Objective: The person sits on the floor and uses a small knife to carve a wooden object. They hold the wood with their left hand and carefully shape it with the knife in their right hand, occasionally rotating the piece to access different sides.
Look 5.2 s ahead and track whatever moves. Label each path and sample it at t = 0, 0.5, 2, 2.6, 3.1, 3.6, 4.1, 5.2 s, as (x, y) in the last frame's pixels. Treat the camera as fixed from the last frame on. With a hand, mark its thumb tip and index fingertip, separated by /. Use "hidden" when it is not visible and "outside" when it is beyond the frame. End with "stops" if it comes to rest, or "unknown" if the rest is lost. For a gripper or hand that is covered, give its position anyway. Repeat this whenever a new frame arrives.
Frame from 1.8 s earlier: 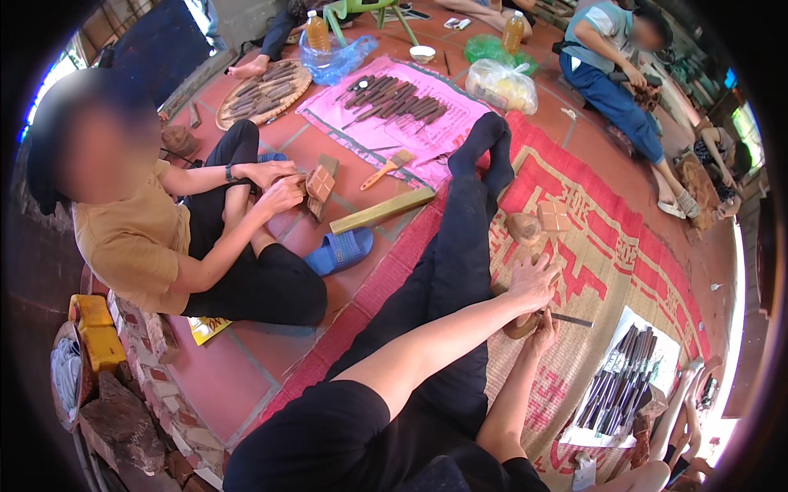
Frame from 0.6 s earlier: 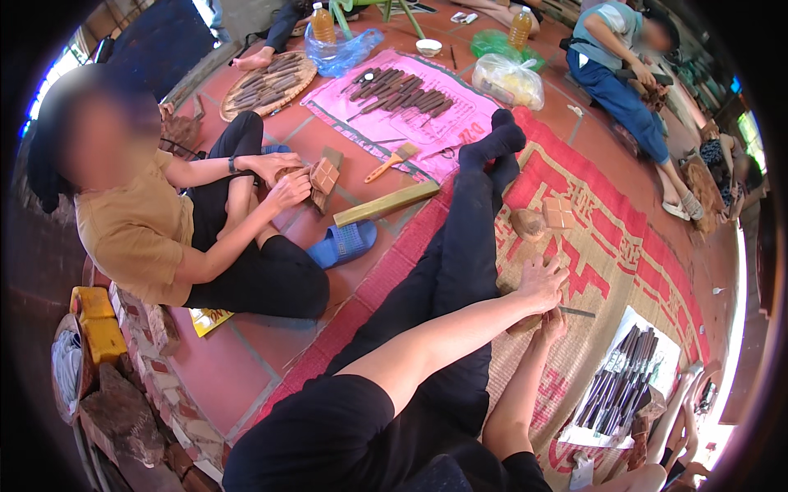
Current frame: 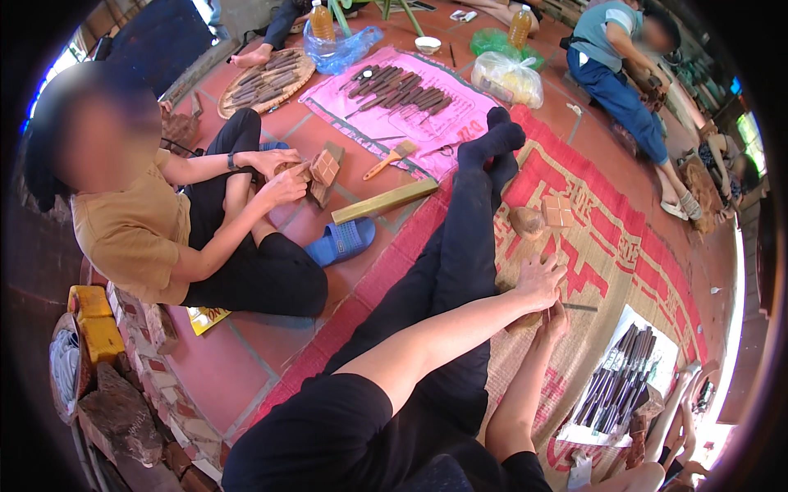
carved wooden pedestal piece: (528, 296) (529, 293) (524, 293) (530, 296) (512, 287) (527, 295) stops
flat steel carving knife: (571, 306) (570, 297) (520, 98) (575, 162) (470, 138) (597, 334) (573, 346) (561, 315)
right hand: (555, 302)/(558, 296) (552, 297)/(555, 292) (511, 114)/(516, 117) (565, 146)/(567, 149) (468, 123)/(473, 128) (585, 327)/(589, 327) (555, 328)/(559, 327) (535, 304)/(538, 301)

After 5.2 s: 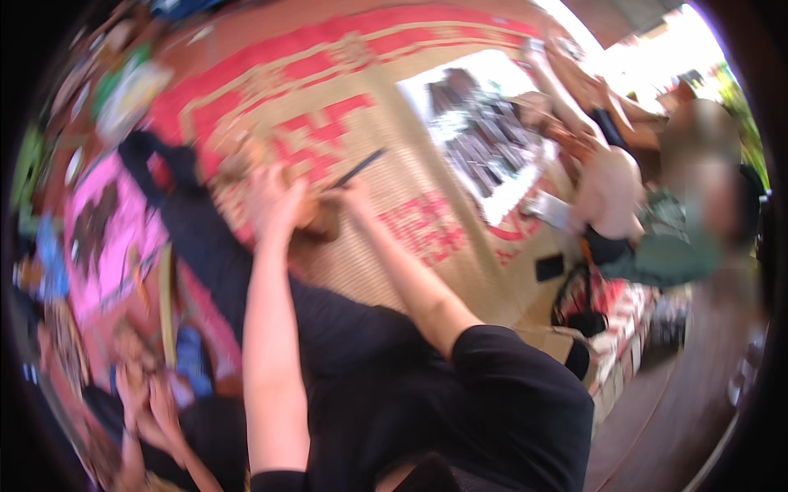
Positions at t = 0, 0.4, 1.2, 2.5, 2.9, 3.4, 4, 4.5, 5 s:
carved wooden pedestal piece: (302, 212) (308, 208) (306, 208) (308, 208) (308, 208) (310, 210) (311, 208) (307, 206) (318, 208)
flat steel carving knife: (355, 171) (361, 170) (357, 170) (359, 160) (353, 159) (336, 157) (349, 152) (329, 154) (344, 155)
left hand: (301, 182)/(281, 166) (298, 184)/(282, 169) (295, 183)/(279, 168) (300, 184)/(284, 169) (302, 184)/(285, 169) (305, 186)/(289, 169) (307, 185)/(293, 170) (308, 188)/(293, 170) (320, 191)/(306, 174)
right hand: (325, 196)/(325, 189) (330, 188)/(330, 184) (326, 186)/(328, 184) (328, 180)/(331, 176) (326, 181)/(329, 177) (317, 185)/(320, 182) (325, 179)/(329, 177) (312, 180)/(311, 179) (327, 181)/(328, 180)

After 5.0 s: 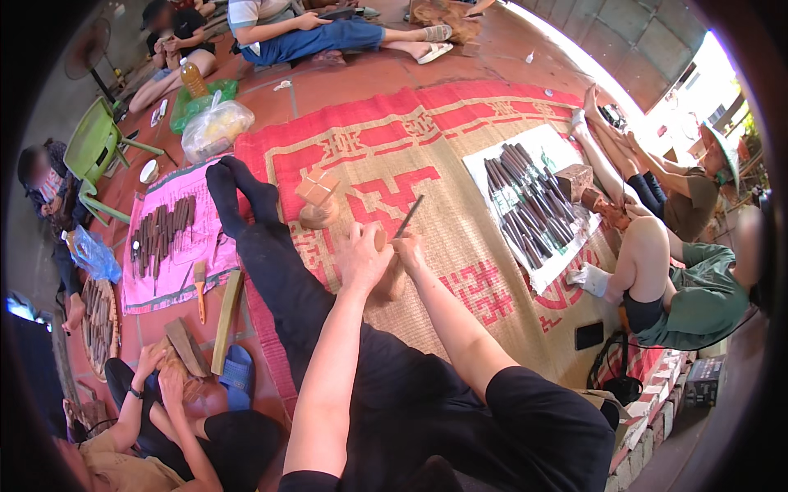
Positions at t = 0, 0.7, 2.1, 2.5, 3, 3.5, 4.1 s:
flat steel carving knife: (408, 219) (410, 225) (416, 226) (423, 231) (428, 234) (423, 235) (430, 242)
right hand: (390, 241)/(392, 240) (393, 244)/(394, 243) (395, 244)/(401, 247) (400, 243)/(406, 246) (399, 244)/(407, 248) (396, 247)/(400, 247) (402, 251)/(405, 249)

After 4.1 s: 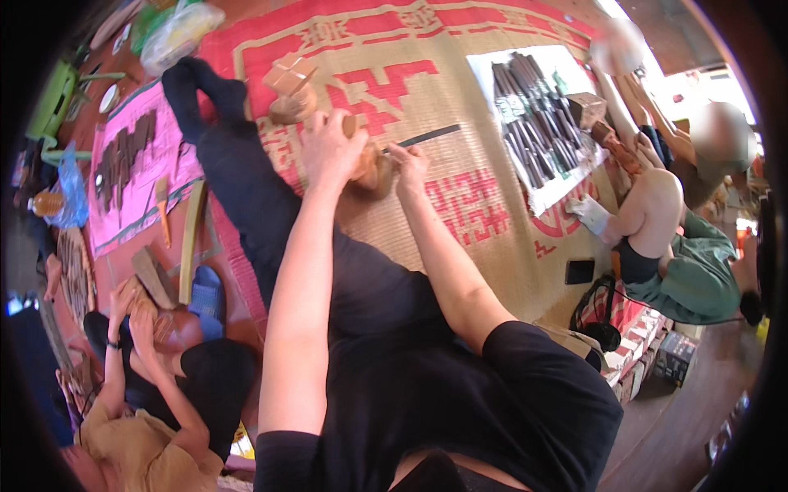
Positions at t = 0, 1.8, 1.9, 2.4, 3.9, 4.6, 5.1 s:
flat steel carving knife: (422, 138) (412, 127) (408, 127) (415, 129) (415, 125) (423, 125) (425, 121)

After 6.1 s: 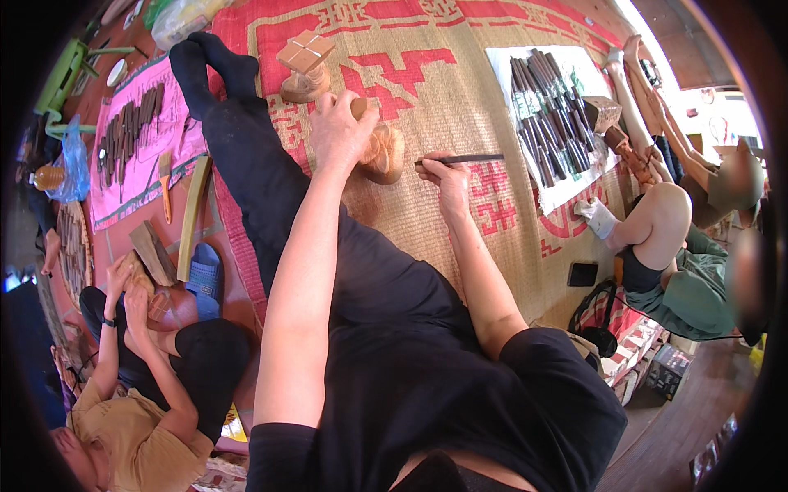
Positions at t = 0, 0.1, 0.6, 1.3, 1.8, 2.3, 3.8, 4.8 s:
carved wooden pedestal piece: (373, 144) (369, 144) (362, 145) (380, 119) (380, 151) (378, 150) (377, 143) (380, 152)
flat steel carving knife: (459, 159) (454, 152) (446, 156) (459, 160) (441, 166) (440, 167) (446, 161) (438, 144)
left hand: (375, 111)/(355, 100) (371, 110)/(348, 100) (360, 122)/(331, 101) (376, 113)/(345, 98) (375, 187)/(352, 165) (371, 170)/(352, 152) (368, 160)/(357, 139) (372, 175)/(365, 166)
right hand: (429, 161)/(430, 157) (426, 161)/(428, 157) (419, 156)/(420, 155) (434, 156)/(435, 154) (419, 162)/(420, 159) (415, 168)/(416, 164) (420, 165)/(423, 161) (409, 146)/(409, 141)

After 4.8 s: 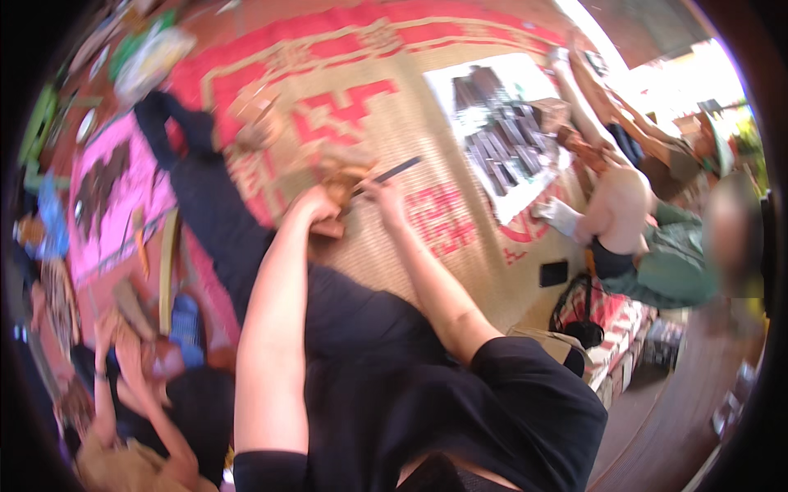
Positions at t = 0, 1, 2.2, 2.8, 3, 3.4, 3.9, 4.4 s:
carved wooden pedestal piece: (336, 191) (345, 187) (359, 214) stops
flat steel carving knife: (388, 175) (396, 160) (410, 177) (401, 177) (406, 172) (415, 170) (418, 180) (409, 184)
left hand: (331, 214)/(324, 206) (339, 248)/(334, 218) (335, 167)/(324, 151) (339, 192)/(342, 172) stops
right hand: (361, 180)/(361, 176) (373, 167)/(377, 164) (383, 182)/(385, 180) (373, 185)/(377, 180) (385, 177)/(387, 175) (388, 176)/(391, 174) (391, 183)/(393, 178) (387, 186)/(389, 184)

